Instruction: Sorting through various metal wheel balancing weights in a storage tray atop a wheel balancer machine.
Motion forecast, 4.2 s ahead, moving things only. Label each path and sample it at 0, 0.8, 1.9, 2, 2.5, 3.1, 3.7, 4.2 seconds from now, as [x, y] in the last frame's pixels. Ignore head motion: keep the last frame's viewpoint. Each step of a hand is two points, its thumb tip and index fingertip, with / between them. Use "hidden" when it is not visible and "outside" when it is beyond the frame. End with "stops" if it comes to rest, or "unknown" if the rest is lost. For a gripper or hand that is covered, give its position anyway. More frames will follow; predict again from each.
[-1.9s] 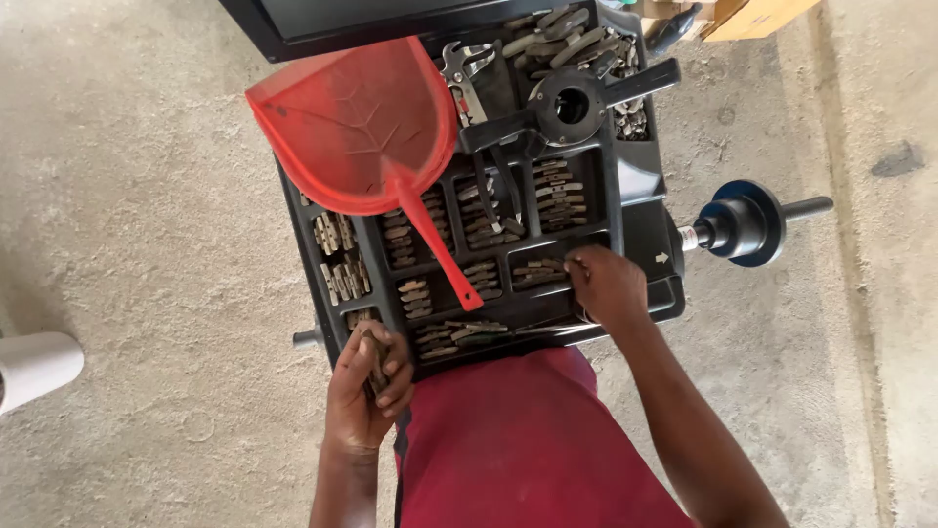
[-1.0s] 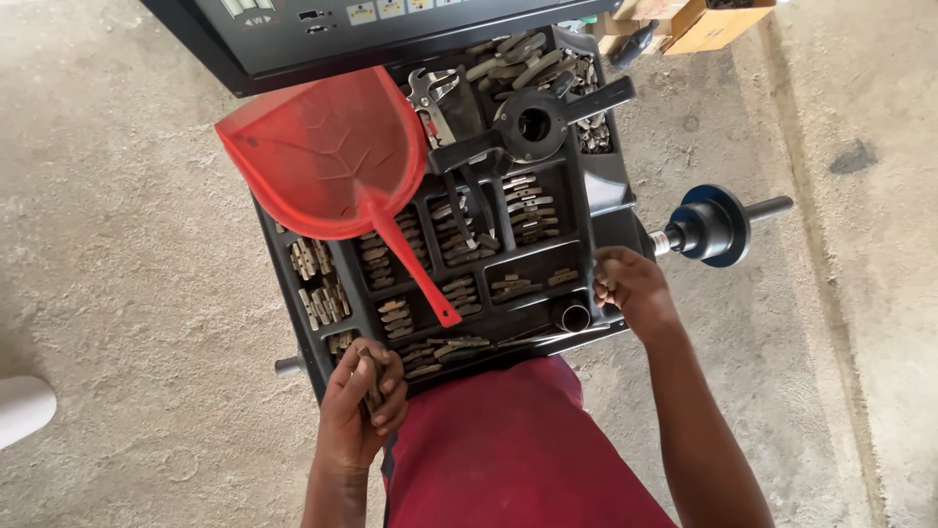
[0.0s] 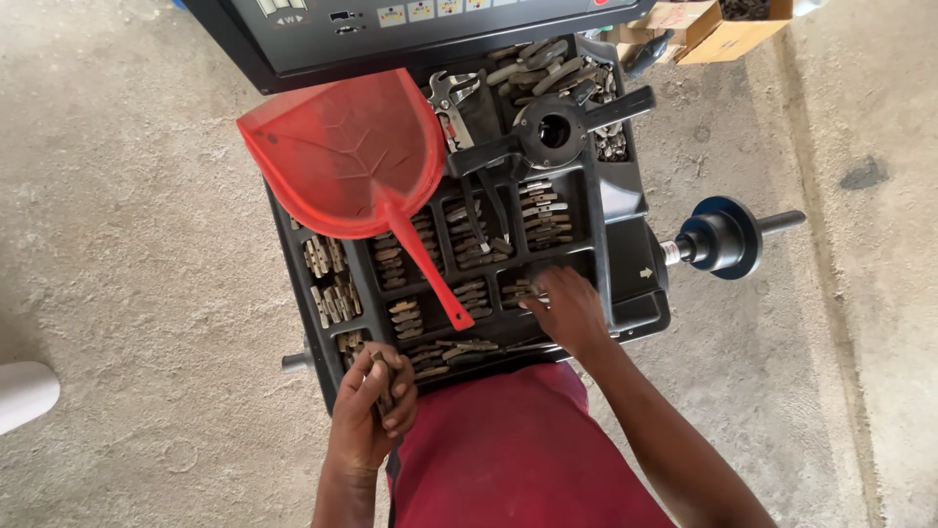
bunch of metal wheel weights: [384, 386] [427, 400] [424, 395] [426, 395] [428, 399] [433, 397] [470, 381] [498, 375]
dark gray wheel weight: hidden hidden hidden [601, 286] [592, 293] [580, 304] [564, 329] [541, 373]
left hand: [379, 362]/[394, 366] [463, 417]/[449, 410] [461, 408]/[445, 404] [463, 407]/[449, 404] [465, 412]/[450, 409] [470, 411]/[454, 408] [500, 401]/[483, 391] [525, 378]/[507, 379]
right hand: [524, 302]/[538, 292] [576, 279]/[571, 279] [567, 283]/[563, 285] [603, 268]/[594, 269] [545, 282]/[547, 278] [584, 297]/[563, 271] [567, 322]/[561, 317] [520, 388]/[522, 384]

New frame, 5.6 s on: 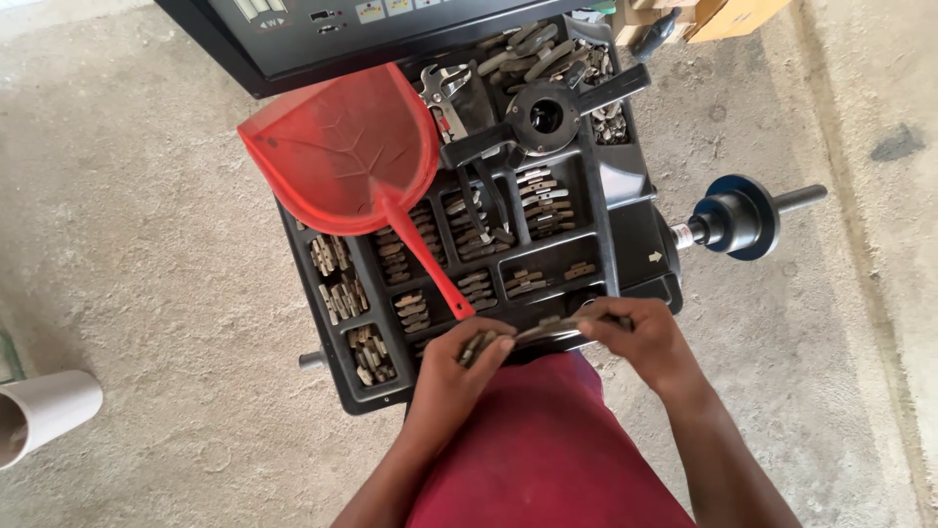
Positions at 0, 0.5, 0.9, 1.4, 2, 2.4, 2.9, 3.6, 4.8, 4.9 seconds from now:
bunch of metal wheel weights: [473, 348] [429, 366] [420, 366] [423, 365] [422, 367] [426, 366] [426, 365] [418, 368] [407, 382] [406, 383]
long gray clip-on wheel weight: [547, 329] [527, 255] [529, 262] stops
left hand: [506, 340]/[508, 339] [409, 327]/[439, 325] [402, 331]/[426, 324] [409, 332]/[430, 323] [409, 332]/[430, 324] [413, 335]/[432, 326] [412, 333]/[433, 327] [405, 335]/[424, 328] [389, 354]/[407, 343] [389, 355]/[408, 345]
right hand: [581, 327]/[578, 321] [543, 250]/[551, 249] [586, 246]/[581, 242] [591, 246]/[583, 238] [614, 237]/[606, 235] [567, 256]/[595, 263] [582, 246]/[587, 242] [594, 241]/[587, 231] [659, 147]/[651, 135] [639, 173]/[627, 168]

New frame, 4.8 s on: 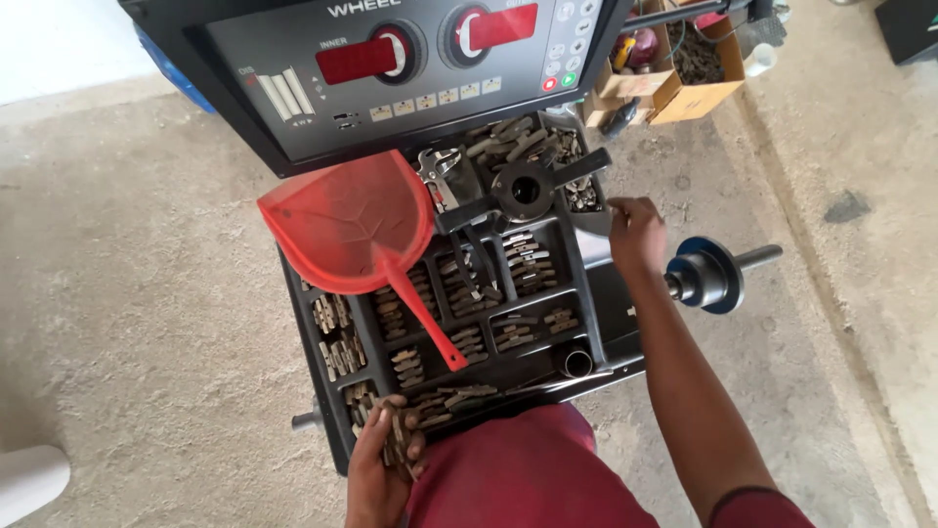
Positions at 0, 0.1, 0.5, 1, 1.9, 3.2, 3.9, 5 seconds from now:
bunch of metal wheel weights: [400, 440] [399, 441] [423, 418] [465, 396] [478, 396] [501, 413] [474, 413] [484, 383]
long silver clip-on wheel weight: hidden hidden hidden hidden [519, 372] [519, 404] [568, 399] [611, 349]
left hand: [382, 413]/[399, 401] [382, 414]/[401, 402] [392, 389]/[427, 377] [445, 370]/[459, 356] [475, 367]/[481, 369] [546, 412]/[532, 412] [518, 408]/[508, 389] [522, 381]/[520, 367]
right hand: [619, 211]/[611, 202] [604, 234]/[593, 230] [546, 321]/[551, 321] [495, 433]/[498, 406] [555, 384]/[542, 378] [539, 400]/[531, 394] [603, 386]/[590, 389] [643, 361]/[630, 346]

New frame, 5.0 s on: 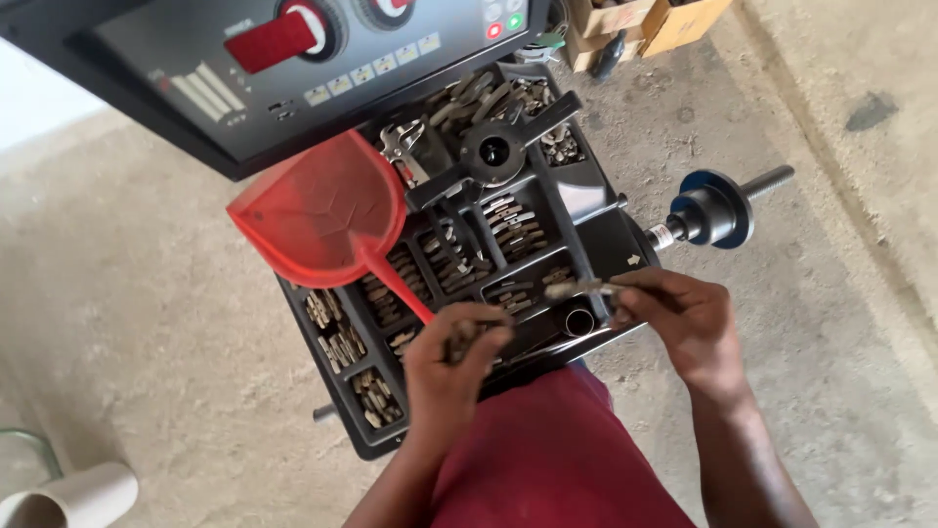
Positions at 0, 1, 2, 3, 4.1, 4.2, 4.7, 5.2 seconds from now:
bunch of metal wheel weights: [462, 340] [394, 395] [391, 389] [428, 377] [477, 352] [473, 352] [465, 350] [474, 333]
long silver clip-on wheel weight: [583, 289] [554, 263] [534, 264] [521, 263] hidden hidden hidden hidden
long brownish wheel weight: hidden hidden hidden [445, 348] [551, 260] [550, 260] [541, 260] [541, 260]
left hand: [500, 333]/[496, 320] [383, 367]/[390, 362] [363, 366]/[382, 353] [418, 355]/[431, 327] [494, 349]/[504, 331] [484, 345]/[500, 329] [473, 345]/[476, 305] [483, 339]/[468, 297]
right hand: [631, 298]/[617, 284] [571, 258]/[561, 251] [545, 265]/[549, 253] [479, 362]/[474, 371] [568, 254]/[572, 245] [568, 256]/[568, 247] [613, 238]/[608, 228] [506, 370]/[509, 373]

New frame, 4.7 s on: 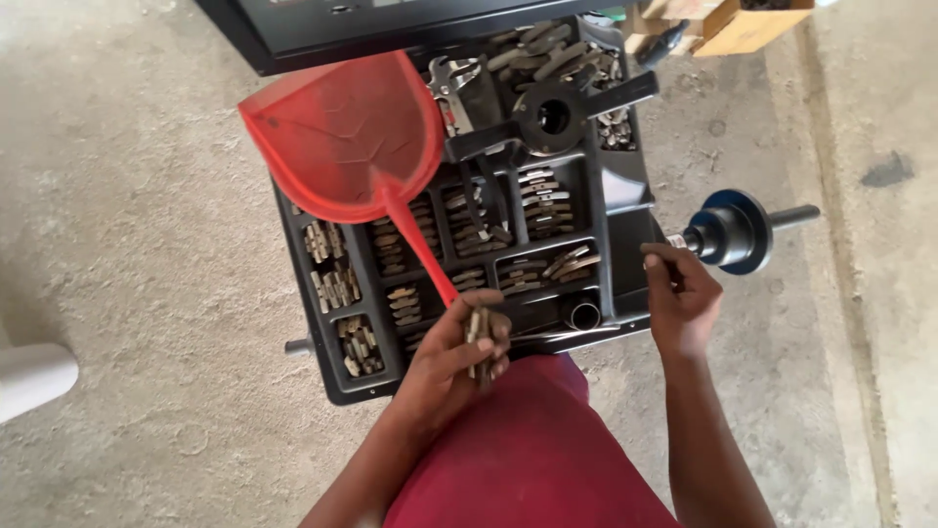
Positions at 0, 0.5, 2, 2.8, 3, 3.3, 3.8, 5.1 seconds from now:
bunch of metal wheel weights: [481, 343] [492, 327] [470, 374] [459, 371] [462, 372] [463, 376] [460, 371] [441, 369]
slim brownish wheel weight: hidden hidden [498, 380] [492, 378] [497, 379] [497, 383] [498, 378] [476, 374]
left hand: [491, 341]/[500, 298] [501, 336]/[494, 287] [471, 362]/[472, 363] [463, 363]/[463, 360] [469, 364]/[468, 361] [470, 367]/[468, 368] [470, 363]/[469, 364] [450, 362]/[446, 365]
right hand: [648, 258]/[646, 247] [511, 369]/[511, 371] [581, 266]/[586, 260] [632, 274]/[629, 267] [596, 276]/[593, 277] [557, 279]/[574, 278] [581, 253]/[587, 249] [585, 242]/[578, 236]

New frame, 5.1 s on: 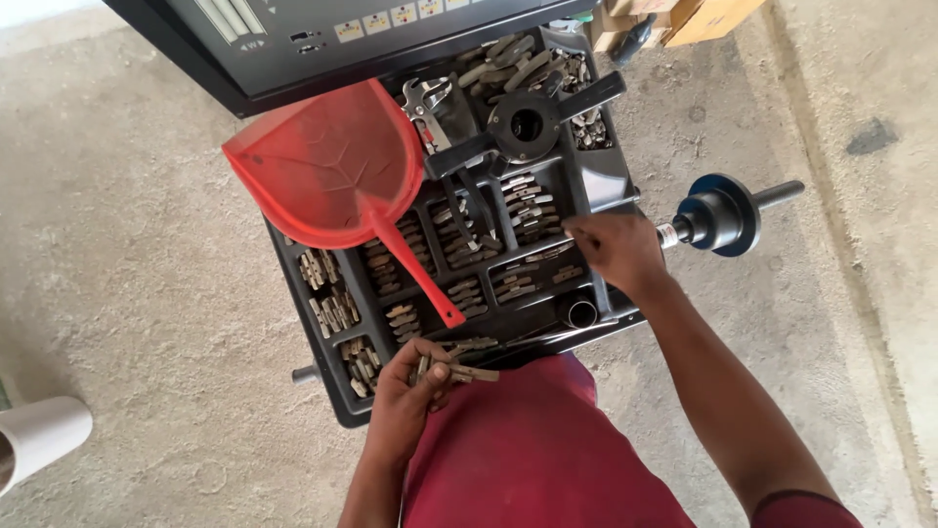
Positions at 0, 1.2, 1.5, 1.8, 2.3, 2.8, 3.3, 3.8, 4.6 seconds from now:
bunch of metal wheel weights: [438, 371] [437, 364] [432, 363] [431, 363] [455, 350] [477, 333] [498, 336] [523, 337] [505, 359]
slim brownish wheel weight: [473, 373] [472, 365] [467, 363] [468, 364] [494, 350] [530, 328] [555, 325] [580, 318] [623, 330]
curved gray wheel weight: hidden hidden hidden hidden hidden hidden hidden [545, 328] [580, 363]
left hand: [446, 363]/[443, 366] [444, 355]/[444, 355] [439, 354]/[439, 355] [439, 355]/[438, 357] [465, 342]/[462, 344] [498, 313]/[494, 328] [530, 342]/[531, 337] [559, 360]/[544, 343] [538, 356]/[546, 343]
right hand: [569, 233]/[563, 228] [545, 264]/[546, 258] [552, 262]/[549, 249] [561, 270]/[549, 248] [563, 264]/[567, 264] [555, 322]/[546, 326] [570, 322]/[565, 310] [560, 325]/[548, 314] [600, 342]/[578, 345]

